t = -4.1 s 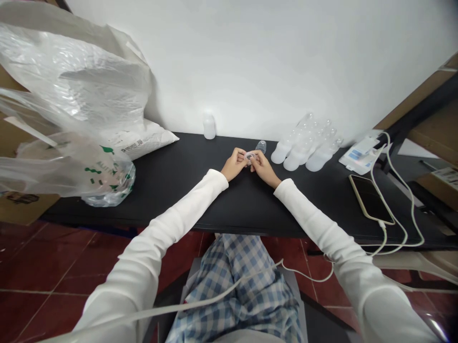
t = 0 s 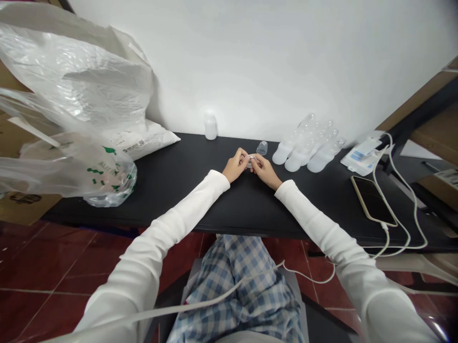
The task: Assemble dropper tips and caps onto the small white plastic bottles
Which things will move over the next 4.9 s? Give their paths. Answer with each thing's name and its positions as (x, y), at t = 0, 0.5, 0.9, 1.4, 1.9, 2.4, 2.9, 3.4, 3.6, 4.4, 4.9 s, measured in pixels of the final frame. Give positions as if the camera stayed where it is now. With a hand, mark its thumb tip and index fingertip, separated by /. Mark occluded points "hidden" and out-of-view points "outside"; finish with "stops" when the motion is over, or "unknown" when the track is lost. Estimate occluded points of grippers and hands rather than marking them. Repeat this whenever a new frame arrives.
small white plastic bottle: (211, 127) (211, 127) (211, 127) (211, 127) (211, 127) (211, 127) (211, 127) (211, 127) (211, 126) (233, 150) (237, 159)
left hand: (250, 158)/(246, 159) (251, 159)/(247, 160) (250, 158)/(247, 159) (249, 161)/(247, 160) (249, 162)/(247, 159) (251, 163)/(247, 157) (249, 160)/(244, 155) (227, 150)/(224, 139) (222, 139)/(205, 128) (228, 157)/(233, 147) (237, 164)/(240, 149)
right hand: (248, 158)/(247, 161) (249, 158)/(247, 161) (250, 157)/(246, 161) (248, 160)/(247, 162) (248, 160)/(246, 159) (248, 159)/(247, 157) (252, 157)/(250, 151) (251, 156)/(255, 157) (253, 155)/(257, 159) (254, 156)/(257, 151) (254, 161)/(250, 158)

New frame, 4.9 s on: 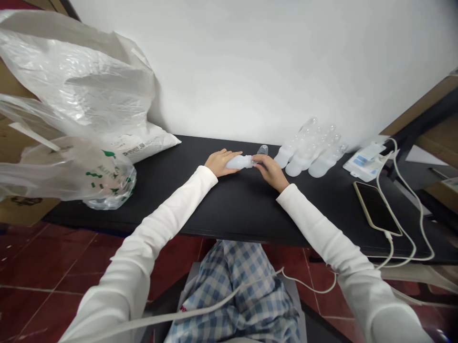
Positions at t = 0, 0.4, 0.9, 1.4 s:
right hand: (254, 165)/(250, 161) (254, 161)/(256, 167) (252, 159)/(253, 173) (247, 173)/(249, 161)

